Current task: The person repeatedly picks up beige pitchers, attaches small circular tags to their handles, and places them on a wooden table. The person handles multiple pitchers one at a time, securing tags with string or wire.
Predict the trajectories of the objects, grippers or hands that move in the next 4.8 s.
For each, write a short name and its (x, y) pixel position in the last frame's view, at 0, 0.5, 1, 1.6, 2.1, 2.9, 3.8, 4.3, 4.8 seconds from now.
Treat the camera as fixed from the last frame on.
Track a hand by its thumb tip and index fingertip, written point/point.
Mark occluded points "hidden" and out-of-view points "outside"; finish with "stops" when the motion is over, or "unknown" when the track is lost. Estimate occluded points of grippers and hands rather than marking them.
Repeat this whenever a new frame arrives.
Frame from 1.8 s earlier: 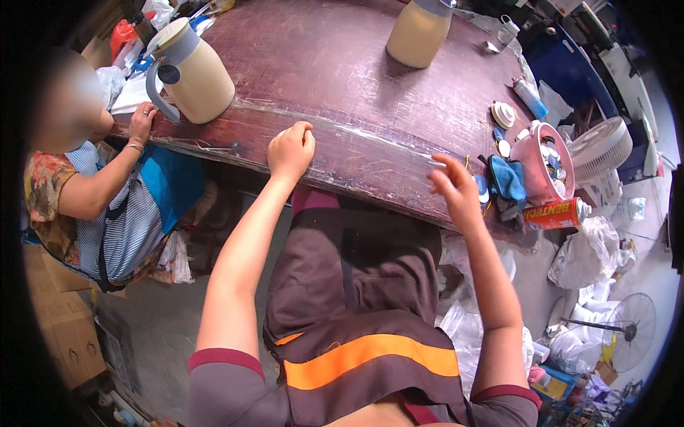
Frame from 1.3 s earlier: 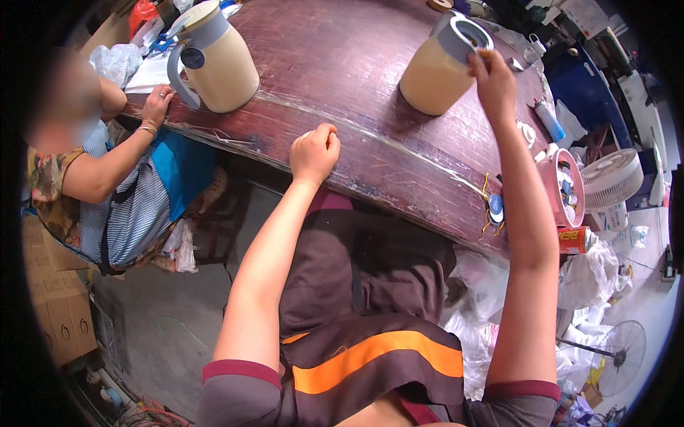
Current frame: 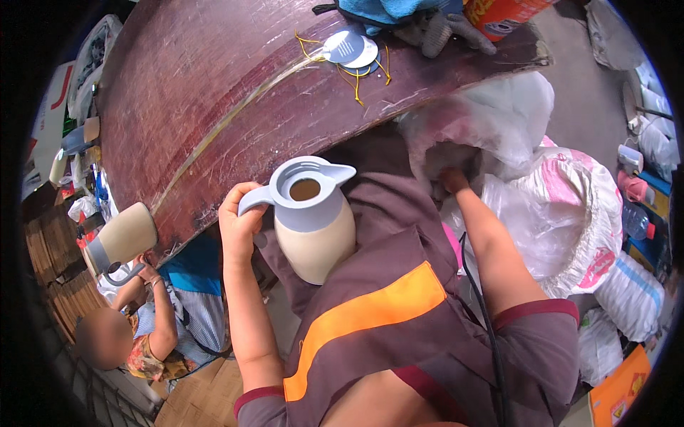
beige pitcher with grey-blue handle: (313, 222) (314, 224) (322, 246) (294, 291) (293, 286) (284, 289) (255, 298) (269, 274) (271, 273)
white pitcher lid with grey-blue lever: hidden hidden (423, 207) (295, 318) (279, 315) (274, 318) (203, 273) (217, 224) (222, 219)
round blue-and-white tag with gold string: (343, 47) (343, 47) (343, 47) (343, 47) (343, 47) (343, 47) (354, 40) (319, 115) (245, 245)
left hand: (263, 202)/(261, 190) (266, 204)/(267, 186) (300, 233)/(298, 217) (295, 245)/(289, 229) (279, 215)/(279, 203) (279, 226)/(273, 208) (269, 270)/(280, 260) (243, 245)/(261, 224) (238, 243)/(245, 234)
right hand: (442, 179)/(441, 179) (427, 162)/(429, 158) (466, 173)/(451, 168) (338, 271)/(303, 250) (323, 271)/(290, 247) (317, 289)/(286, 234) (345, 42)/(350, 20) (328, 109)/(328, 93) (293, 195)/(285, 199)

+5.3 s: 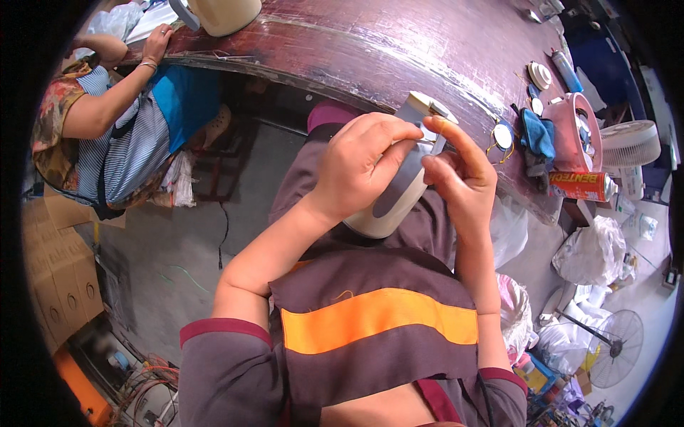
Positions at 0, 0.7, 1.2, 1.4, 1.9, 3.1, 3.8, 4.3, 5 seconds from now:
beige pitcher with grey-blue handle: (395, 181) (401, 188) (351, 68) (264, 9) outside stops
white pitcher lid with grey-blue lever: (433, 107) (444, 129) outside outside outside stops
round blue-and-white tag with gold string: (423, 136) (503, 134) (340, 27) outside hidden hidden hidden hidden hidden
left hand: (406, 141)/(413, 132) (408, 170)/(404, 166) (329, 75)/(323, 66) (270, 18)/(262, 16) (278, 54)/(266, 36) (260, 42)/(262, 41) (269, 71)/(269, 57) (375, 217)/(370, 213) (381, 215)/(383, 201)
right hand: (425, 163)/(432, 122) (497, 137)/(491, 139) (406, 211)/(403, 206) (394, 214)/(390, 210) (396, 216)/(394, 211) (386, 199)/(389, 197) (383, 197)/(387, 196) (375, 191)/(381, 188) (376, 188)/(379, 188)

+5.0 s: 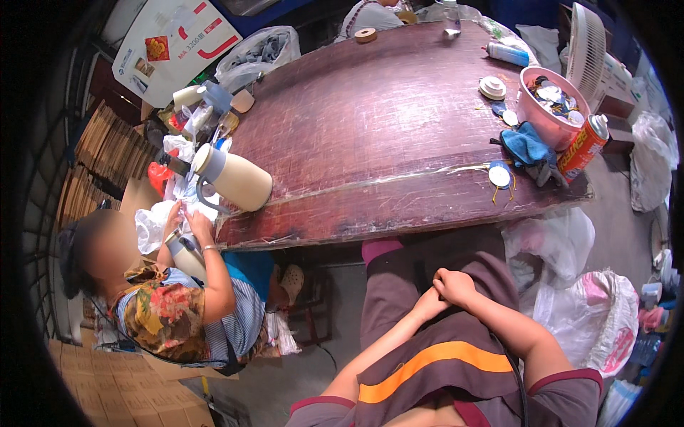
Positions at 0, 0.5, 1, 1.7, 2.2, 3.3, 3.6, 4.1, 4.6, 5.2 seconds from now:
beige pitcher with grey-blue handle: hidden hidden hidden hidden hidden (399, 72) (398, 76) (407, 157) (430, 283) (445, 274)
left hand: (453, 298)/(451, 286) (450, 302)/(450, 292) (449, 297)/(446, 293) (448, 298)/(444, 293) (449, 298)/(445, 293) (452, 296)/(451, 294) (453, 291)/(452, 290) (424, 266)/(435, 265) (399, 248)/(396, 248) (416, 240)/(416, 242)
right hand: (436, 282)/(439, 280) (435, 282)/(438, 281) (434, 282)/(438, 281) (434, 282)/(436, 281) (434, 282)/(437, 281) (417, 167)/(418, 163) (401, 58)/(403, 38) (451, 121)/(449, 122) (480, 245)/(476, 239) (498, 300)/(501, 300)

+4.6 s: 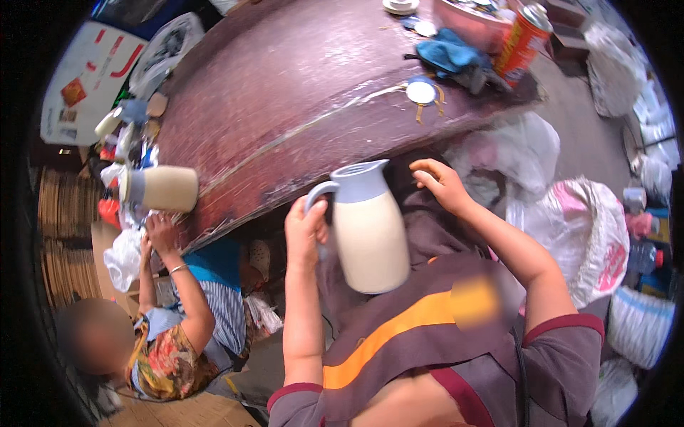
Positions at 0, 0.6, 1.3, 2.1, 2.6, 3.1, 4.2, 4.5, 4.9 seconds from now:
beige pitcher with grey-blue handle: (368, 230) (385, 214) (379, 223) (374, 222) (375, 220) (378, 219) (374, 248) (378, 248) (370, 251)
white pitcher lid with grey-blue lever: hidden hidden hidden hidden hidden hidden (417, 206) (412, 215) (414, 227)
left hand: (324, 201)/(324, 201) (343, 186)/(345, 188) (338, 203)/(336, 200) (332, 199)/(331, 195) (332, 196)/(333, 194) (335, 194)/(334, 194) (361, 250)/(359, 235) stops
right hand: (421, 173)/(416, 166) (469, 220)/(473, 220) (460, 220)/(459, 218) (460, 243)/(466, 231) (461, 246)/(461, 245) (482, 209)/(486, 202) (455, 238)/(456, 235) (441, 243)/(436, 208) (422, 250)/(393, 192)

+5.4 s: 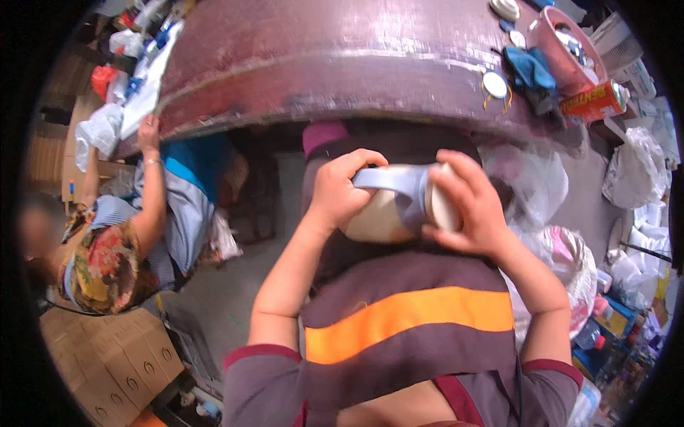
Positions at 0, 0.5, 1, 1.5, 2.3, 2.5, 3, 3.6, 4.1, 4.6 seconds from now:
beige pitcher with grey-blue handle: (390, 205) (388, 224) (390, 208) (423, 210) (414, 178) (409, 178) (403, 178) (403, 178) (414, 179) (414, 179)
white pitcher lid with grey-blue lever: (445, 199) (438, 231) (438, 202) (446, 154) (414, 107) (411, 106) (406, 107) (408, 108) (416, 104) (416, 104)
round blue-and-white tag with gold string: (494, 84) (494, 84) (494, 84) (494, 84) (494, 89) (494, 92) (439, 156) (408, 164) (385, 151) (410, 149)
left hand: (380, 182)/(385, 167) (403, 158)/(401, 154) (378, 163)/(382, 148) (412, 213)/(406, 210) (408, 167)/(409, 165) (379, 156)/(401, 164) (383, 161)/(389, 154) (380, 164)/(384, 159) (365, 162)/(362, 155) (391, 167)/(395, 159)
right hand: (431, 229)/(434, 175) (422, 255)/(406, 216) (426, 241)/(416, 186) (417, 167)/(419, 137) (488, 91)/(499, 84) (501, 93)/(495, 87) (440, 157)/(435, 150) (411, 183)/(411, 179) (435, 164)/(419, 133) (400, 180)/(409, 132)

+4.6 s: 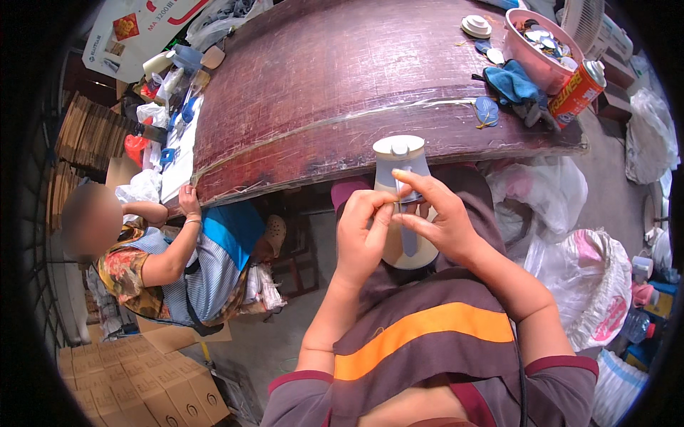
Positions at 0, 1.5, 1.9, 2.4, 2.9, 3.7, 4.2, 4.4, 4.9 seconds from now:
beige pitcher with grey-blue handle: (404, 208) (400, 228) (398, 223) (369, 234) (286, 158) (219, 101) stops
beige pitcher with grey-blue handle: hidden (438, 45) (438, 45) (438, 45) (438, 45) (442, 46) (412, 249) (405, 234) (439, 224)
white pitcher lid with grey-blue lever: (399, 146) (384, 177) (377, 166) (327, 172) (238, 120) (185, 82) stops
round blue-and-white tag with gold string: (404, 189) (432, 201) (422, 203) (353, 216) (275, 171) hidden hidden hidden hidden
left hand: (392, 208)/(395, 201) (371, 213)/(360, 200) (364, 224)/(360, 218) (358, 246)/(356, 226) (301, 196)/(299, 176) (331, 218)/(340, 210) (360, 203)/(363, 185) (359, 207)/(361, 198) (430, 220)/(424, 210)
right hand: (402, 217)/(399, 175) (434, 196)/(427, 197) (427, 197)/(422, 199) (450, 185)/(446, 183) (453, 203)/(449, 202) (431, 18)/(435, 7) (455, 188)/(458, 177) (517, 188)/(519, 185) (490, 220)/(493, 218)

